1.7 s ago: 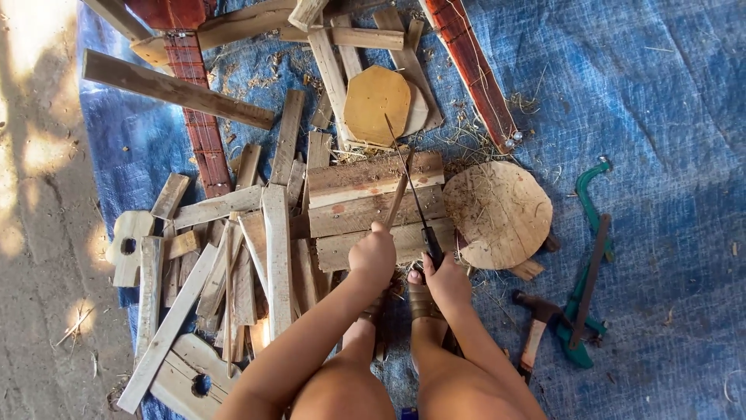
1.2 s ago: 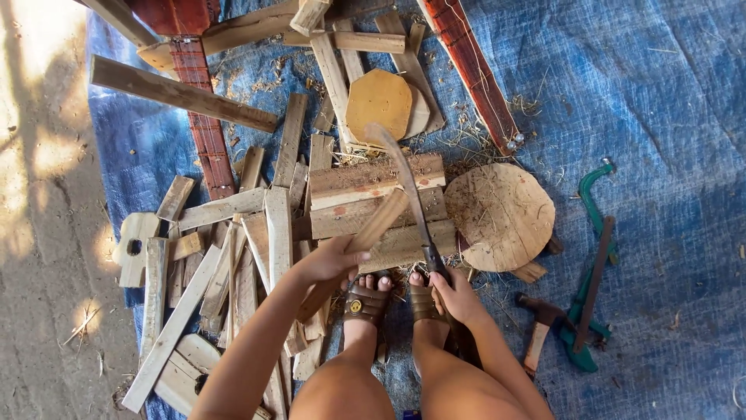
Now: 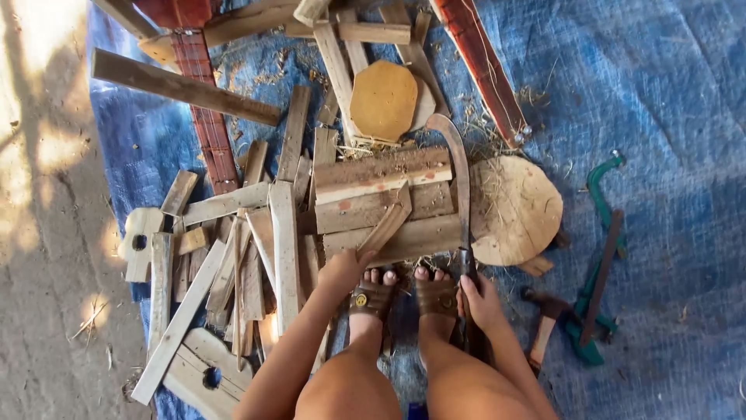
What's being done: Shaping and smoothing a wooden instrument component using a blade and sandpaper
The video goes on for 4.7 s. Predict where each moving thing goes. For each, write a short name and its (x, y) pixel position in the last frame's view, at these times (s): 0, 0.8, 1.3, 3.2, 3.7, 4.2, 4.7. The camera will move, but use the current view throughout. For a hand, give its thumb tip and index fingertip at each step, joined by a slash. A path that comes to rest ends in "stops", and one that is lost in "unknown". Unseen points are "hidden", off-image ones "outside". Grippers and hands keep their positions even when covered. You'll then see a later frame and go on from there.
curved billhook knife: (466, 246) (484, 245) (472, 237) (514, 241) stops
carved wooden piece with pointed, notched tip: (375, 239) (381, 231) (386, 212) (377, 217) stops
long thin pale wooden slat: (178, 321) (178, 321) (178, 321) (178, 321) (172, 345) (162, 342) (171, 341)
left hand: (374, 254)/(355, 265) (366, 256)/(360, 231) (374, 235)/(368, 212) (281, 330)/(279, 325) (199, 325)/(190, 316) (211, 305)/(200, 304) (245, 202)/(253, 190)
right hand: (465, 277)/(459, 290) (480, 278)/(501, 278) (477, 285)/(493, 286) unknown

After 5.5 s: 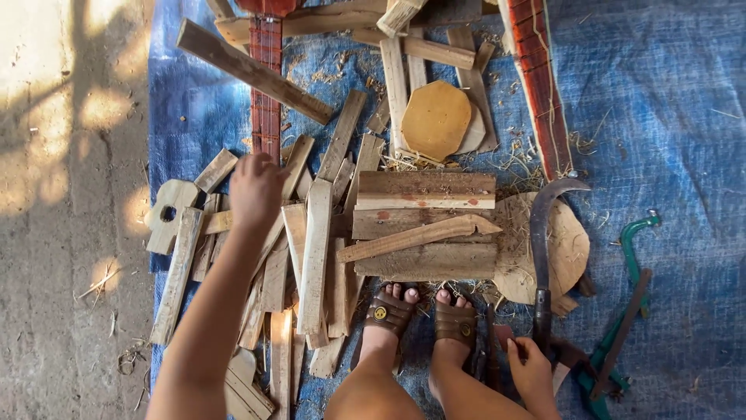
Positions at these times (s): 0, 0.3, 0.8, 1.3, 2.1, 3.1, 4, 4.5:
short flat wooden strip: (263, 187) (327, 177) (424, 240) (417, 250) (409, 243) (401, 252) (412, 255) (416, 259)
small reddish sandpaper piece: (504, 336) (528, 331) (507, 237) (456, 238) (473, 245) (454, 257) (456, 257) (458, 264)
left hand: (286, 170)/(279, 175) (302, 197)/(299, 196) (411, 273)/(402, 265) (413, 271)/(403, 275) (405, 262)/(395, 265) (397, 275)/(389, 274) (400, 278)/(400, 268) (398, 281)/(402, 263)
right hand: (510, 346)/(512, 348) (524, 337)/(528, 339) (489, 247)/(506, 218) (443, 257)/(437, 238) (449, 254)/(447, 236) (442, 267)/(438, 252) (444, 265)/(438, 252) (454, 275)/(448, 253)

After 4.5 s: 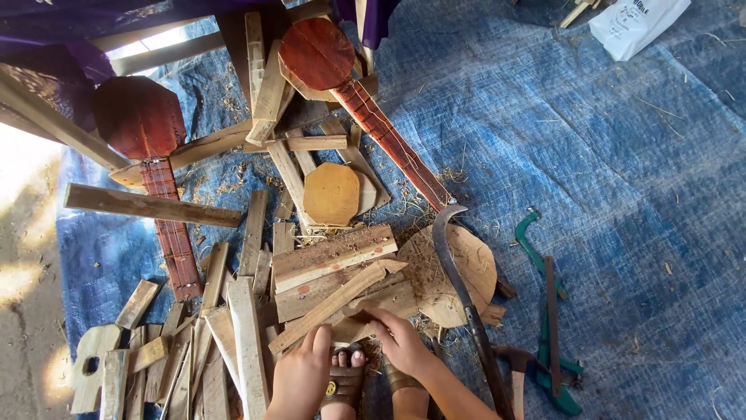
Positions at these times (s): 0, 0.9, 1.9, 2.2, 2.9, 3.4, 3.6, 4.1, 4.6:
short flat wooden strip: (350, 328) (353, 329) (352, 330) (353, 331) (354, 337) (355, 334) (354, 334) (352, 334) (338, 315)
small reddish sandpaper piece: (354, 312) (354, 321) (360, 319) (373, 311) (361, 328) (361, 329) (378, 317) (388, 315) (400, 297)
left hand: (324, 350)/(322, 332) (362, 354)/(323, 346) (359, 351)/(327, 347) (358, 354)/(328, 347) (363, 359)/(333, 346) (363, 359)/(332, 345) (365, 358)/(330, 348) (351, 359)/(331, 342) (320, 356)/(319, 328)
right hand: (374, 327)/(363, 310) (372, 342)/(359, 324) (376, 336)/(365, 318) (387, 321)/(377, 306) (376, 347)/(365, 330) (378, 343)/(369, 327) (388, 326)/(377, 312) (400, 325)/(397, 312) (403, 311)/(404, 299)

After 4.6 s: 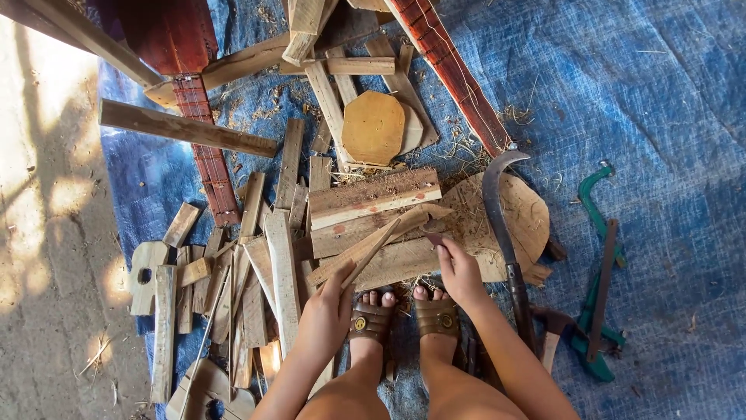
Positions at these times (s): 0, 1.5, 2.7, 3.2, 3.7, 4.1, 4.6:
short flat wooden strip: (371, 253) (385, 263) stops
small reddish sandpaper piece: (437, 238) (408, 237) (388, 252) (397, 249) (407, 239) (401, 245) (408, 237)
left hand: (350, 291)/(350, 264) (365, 302)/(368, 284) (359, 310)/(367, 287) stops
right hand: (439, 253)/(441, 240) (420, 248)/(419, 236) (400, 271)/(393, 261) (407, 261)/(402, 259) (420, 255)/(414, 242) (413, 257)/(408, 256) (421, 253)/(414, 238)

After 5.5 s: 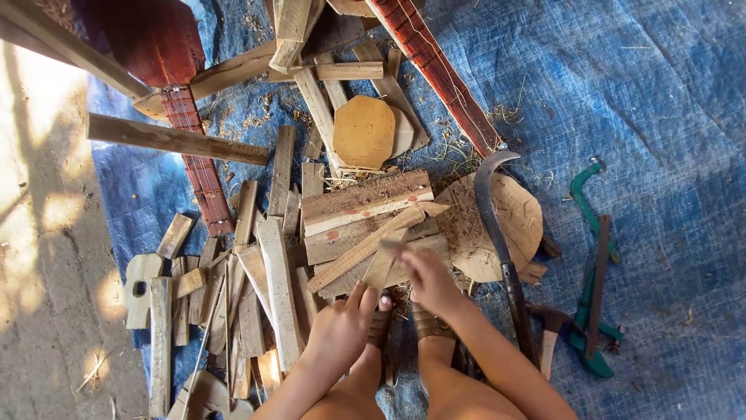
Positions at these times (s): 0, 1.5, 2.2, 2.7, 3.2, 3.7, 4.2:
small reddish sandpaper piece: (393, 247) (391, 256) (400, 240) (384, 259) (375, 280) (377, 281) (383, 280)
right hand: (404, 268)/(403, 264) (401, 265)/(393, 253) (408, 255)/(401, 249) (397, 277)/(382, 265) (388, 289)/(377, 280) (393, 290)/(382, 278) (402, 285)/(389, 268)

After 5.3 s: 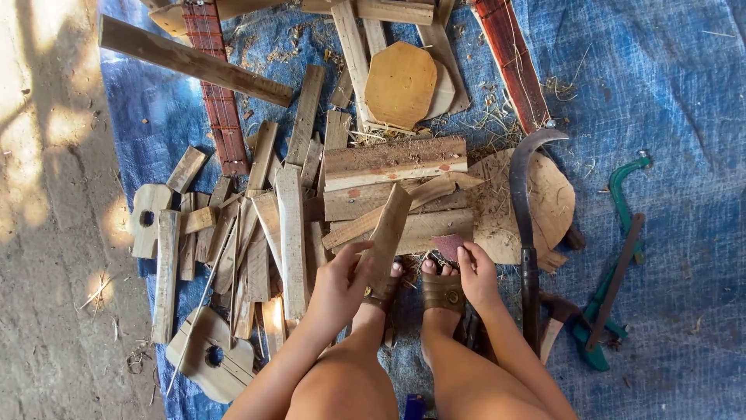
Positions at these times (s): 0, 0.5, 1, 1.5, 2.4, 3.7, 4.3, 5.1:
short flat wooden strip: (387, 237) (383, 232) (379, 225) (375, 216) (397, 239) (398, 243) (395, 247) (394, 271)
small reddish sandpaper piece: (449, 246) (448, 244) (449, 246) (449, 247) (459, 233) (435, 222) (412, 234) (399, 270)
left hand: (368, 265)/(373, 246) (355, 255)/(359, 240) (356, 254)/(351, 246) (344, 244)/(344, 240) (369, 270)/(369, 260) (378, 273)/(381, 259) (376, 270)/(382, 258) (376, 275)/(379, 269)
right hand: (461, 251)/(460, 245) (459, 250)/(456, 244) (460, 253)/(458, 247) (461, 254)/(459, 249) (470, 244)/(466, 236) (444, 231)/(440, 221) (424, 252)/(416, 237) (407, 269)/(397, 260)

